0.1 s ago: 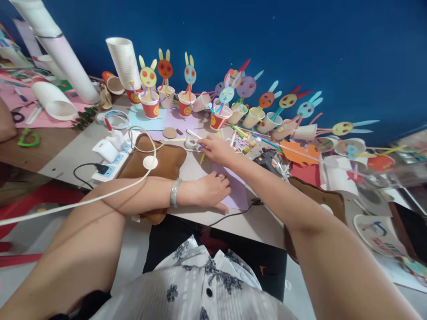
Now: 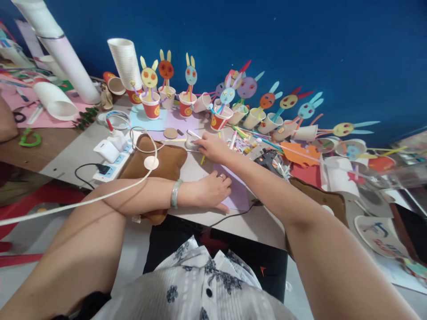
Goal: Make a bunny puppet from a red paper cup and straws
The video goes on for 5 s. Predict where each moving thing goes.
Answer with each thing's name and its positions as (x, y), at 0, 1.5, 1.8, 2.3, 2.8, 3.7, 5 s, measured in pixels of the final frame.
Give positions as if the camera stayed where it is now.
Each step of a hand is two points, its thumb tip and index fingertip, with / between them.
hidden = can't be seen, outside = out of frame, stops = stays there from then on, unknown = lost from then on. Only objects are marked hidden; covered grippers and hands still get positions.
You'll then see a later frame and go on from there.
clear tape roll: (192, 144) (236, 161) (239, 161) (229, 167) (223, 175) stops
left hand: (229, 212)/(223, 190) (241, 178)/(225, 175) (235, 167)/(228, 162) (215, 194)/(221, 187) (213, 206)/(222, 196) (226, 223)/(221, 195) (222, 214)/(222, 196)
right hand: (199, 147)/(193, 143) (232, 168)/(239, 167) (233, 168)/(239, 166) (225, 176)/(231, 157) (222, 182)/(221, 169) stops

